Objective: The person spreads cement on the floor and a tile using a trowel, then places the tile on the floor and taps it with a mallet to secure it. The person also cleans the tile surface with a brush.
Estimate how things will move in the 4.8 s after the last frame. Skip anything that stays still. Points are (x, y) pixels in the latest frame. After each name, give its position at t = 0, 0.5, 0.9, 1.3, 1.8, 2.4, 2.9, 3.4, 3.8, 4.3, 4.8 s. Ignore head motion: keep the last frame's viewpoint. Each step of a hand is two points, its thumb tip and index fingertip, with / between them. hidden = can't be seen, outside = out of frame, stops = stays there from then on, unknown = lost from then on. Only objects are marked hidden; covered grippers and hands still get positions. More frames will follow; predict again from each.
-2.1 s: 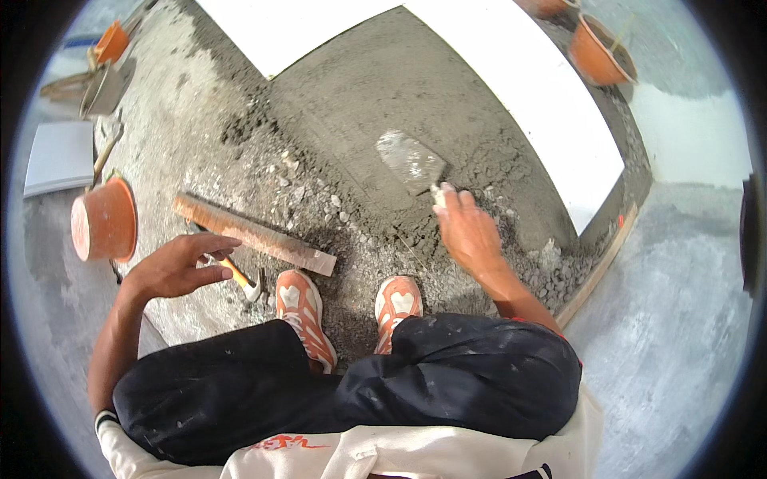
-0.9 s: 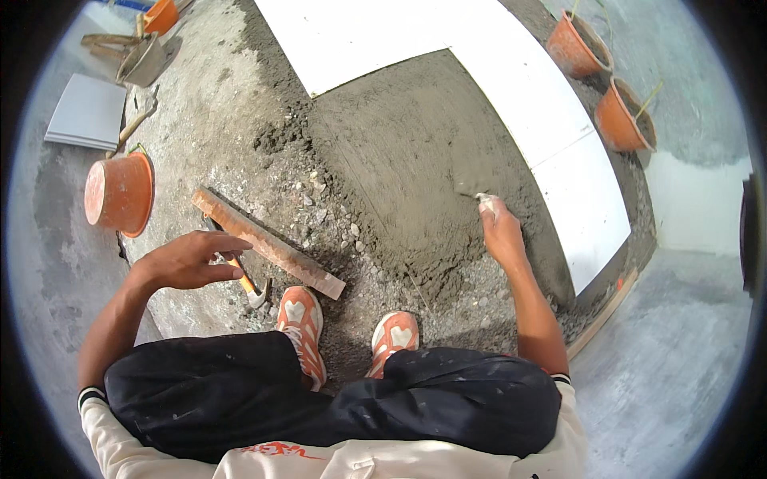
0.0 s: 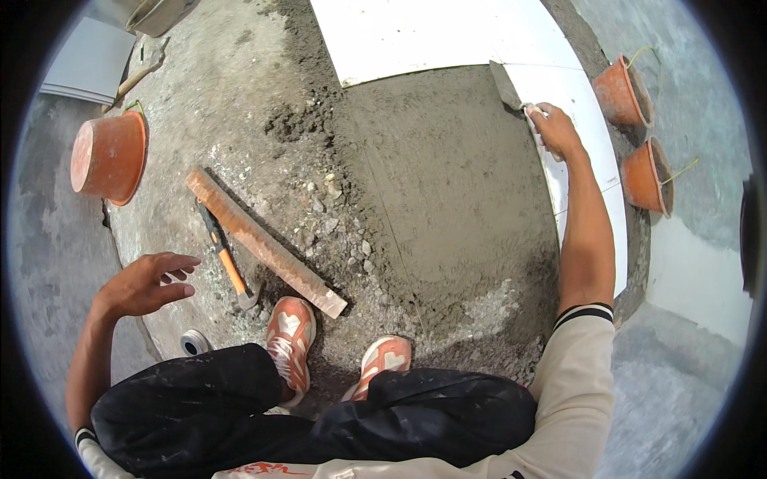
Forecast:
steel trowel with pale wooden handle: (509, 92) (545, 132) (531, 75) (507, 90) (494, 90) (429, 96) (400, 97) (402, 94) (535, 219) (517, 335) (517, 335)
left hand: (192, 294)/(196, 263) (193, 282)/(196, 252) (196, 285)/(200, 252) (195, 282)/(196, 250) (193, 286)/(194, 252) (191, 292)/(194, 254) (195, 291)/(197, 254) (195, 292)/(197, 259) (221, 279)/(226, 244) (258, 275)/(281, 250) (265, 268)/(283, 244)
right hand: (529, 111)/(534, 114) (563, 164)/(568, 162) (543, 97)/(556, 94) (531, 105)/(538, 113) (520, 99)/(531, 112) (466, 103)/(479, 104) (445, 102)/(453, 82) (443, 88)/(448, 73) (540, 232)/(553, 216) (458, 335)/(467, 331) (428, 341)/(436, 340)

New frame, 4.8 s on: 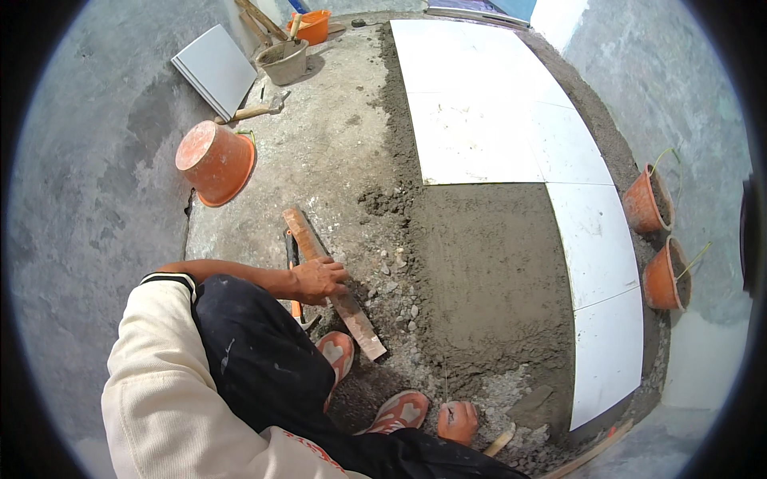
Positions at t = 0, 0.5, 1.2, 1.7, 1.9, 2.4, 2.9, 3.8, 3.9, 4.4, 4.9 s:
steel trowel with pale wooden handle: (527, 414) (527, 414) (527, 414) (527, 414) (529, 410) (546, 393) (565, 353) (564, 328) (568, 328) (566, 323) (588, 315)
wooden screed plank: (333, 285) (332, 285) (328, 287) (320, 283) (324, 269) (272, 227) stops
left hand: (322, 306)/(344, 292) (325, 306)/(347, 291) (323, 306)/(344, 292) (320, 294)/(340, 285) (320, 279)/(340, 267) (262, 230)/(285, 212) (279, 233)/(302, 210) (278, 238)/(302, 216) stops
right hand: (442, 407)/(450, 407) (441, 408)/(450, 409) (442, 410)/(450, 411) (463, 405)/(467, 405) (507, 424)/(516, 425) (524, 421)/(537, 421) (562, 378)/(565, 378) (554, 342)/(542, 344) (557, 345)/(545, 346) (556, 343)/(544, 342) (582, 327)/(571, 332)

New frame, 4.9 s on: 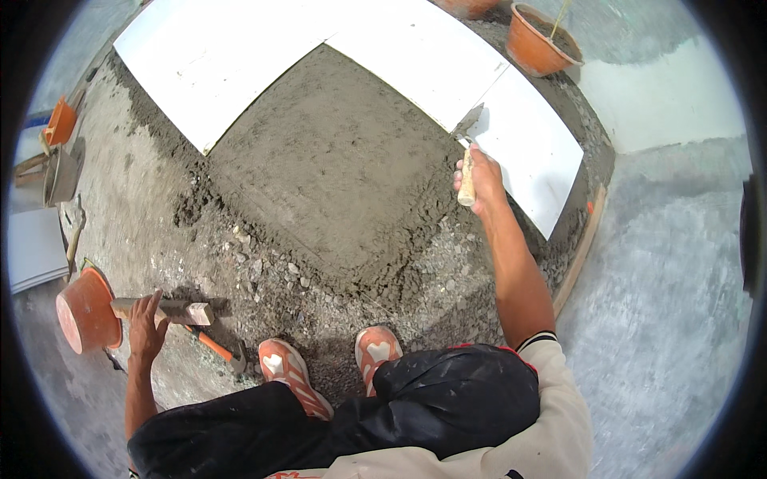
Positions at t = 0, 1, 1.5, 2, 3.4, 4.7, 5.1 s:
steel trowel with pale wooden handle: (467, 129) (552, 163) (528, 192) (562, 236) (520, 300) stops
left hand: (164, 323)/(156, 291) (156, 325)/(148, 292) (157, 309)/(152, 275) (160, 308)/(157, 277) outside/(149, 427) (170, 471)/(157, 445) outside
right hand: (473, 143)/(465, 155) (553, 176)/(552, 178) (525, 218)/(528, 211) (547, 251)/(557, 247) (550, 227)/(554, 213) (432, 256)/(429, 257) (406, 374)/(407, 365)

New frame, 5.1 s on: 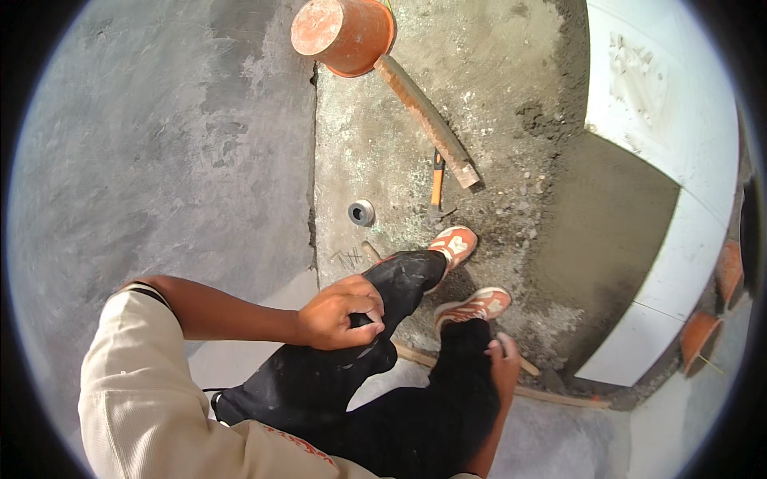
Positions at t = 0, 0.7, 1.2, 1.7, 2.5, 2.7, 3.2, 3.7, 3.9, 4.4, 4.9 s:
wooden screed plank: (428, 120) (422, 124) (379, 141) stops
orange bucket with dusty base: (342, 32) (342, 32) (342, 32) (342, 32) (388, 11) (390, 3) outside outside outside outside hidden
left hand: (374, 327)/(379, 322) (465, 180)/(451, 191) (355, 207)/(343, 210) (315, 66)/(313, 84) (377, 28)/(390, 40) (365, 15)/(369, 31) outside outside outside outside (437, 53)/(450, 55)
right hand: (500, 342)/(501, 336) (492, 346)/(492, 342) (475, 413)/(480, 398) (541, 196)/(556, 190) outside outside outside outside outside unknown

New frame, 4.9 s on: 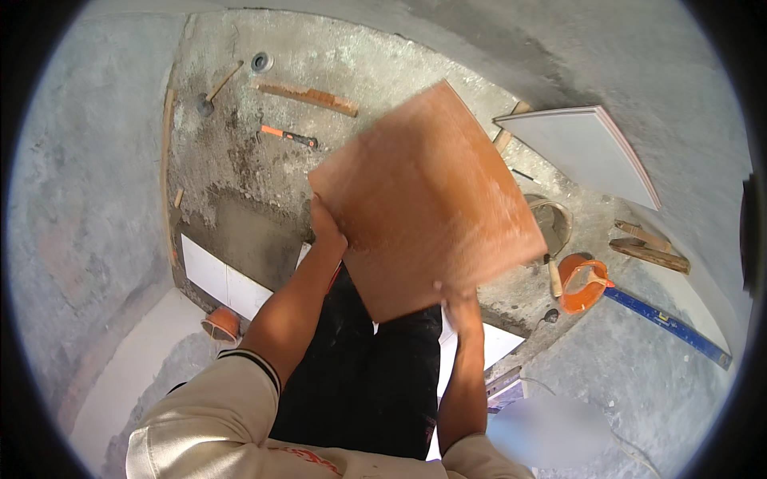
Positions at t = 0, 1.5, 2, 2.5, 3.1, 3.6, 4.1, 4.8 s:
white tile with terracotta back: (425, 201) (416, 187) (416, 187) (416, 187) (416, 187) (416, 187) (416, 187) (385, 162)
mortar-coated trowel with wooden handle: (550, 263) (554, 236) (540, 242) (541, 256) (538, 253) (531, 246) (508, 227) (405, 161)
left hand: (316, 193)/(333, 187) (476, 252)/(474, 249) (505, 214)/(507, 214) (507, 211)/(509, 216) (521, 220)/(522, 224) (488, 215)/(491, 217) (378, 240)/(386, 239) (398, 218)/(390, 221)
right hand: (438, 286)/(445, 267) (554, 269)/(560, 261) (546, 270)/(547, 262) (556, 278)/(556, 272) (540, 270)/(543, 267) (535, 276)/(535, 277) (517, 266)/(522, 258) (440, 194)/(450, 180)

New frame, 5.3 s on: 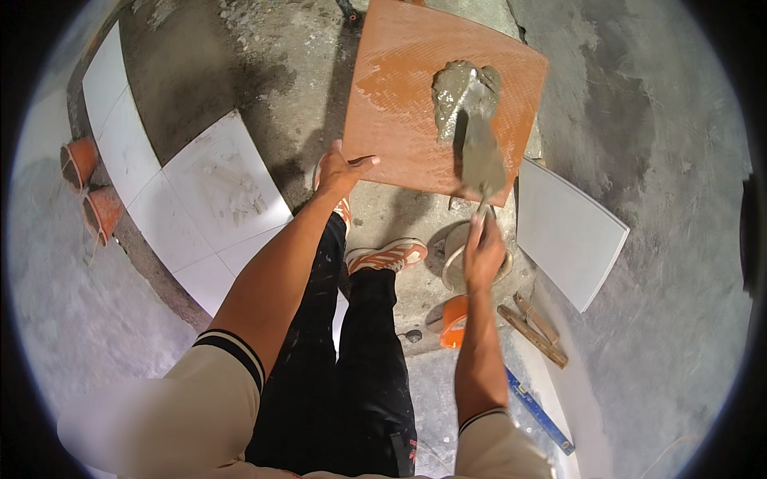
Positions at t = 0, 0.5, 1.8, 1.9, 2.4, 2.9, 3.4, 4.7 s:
mortar-coated trowel with wooden handle: (483, 165) (463, 145) (496, 141) (504, 114) (387, 88) (487, 53) (439, 63) (534, 90)
left hand: (371, 159)/(343, 143) (370, 160)/(345, 147) (379, 173)/(347, 145) (382, 172)/(352, 146) (382, 172)/(352, 147) (382, 172)/(349, 147) (379, 172)/(353, 151) (369, 181)/(342, 155)
right hand: (475, 210)/(480, 207) (481, 179)/(467, 186) (505, 180)/(487, 186) (507, 149)/(487, 161) (409, 111)/(419, 116) (506, 76)/(503, 96) (465, 93)/(461, 106) (529, 122)/(533, 131)

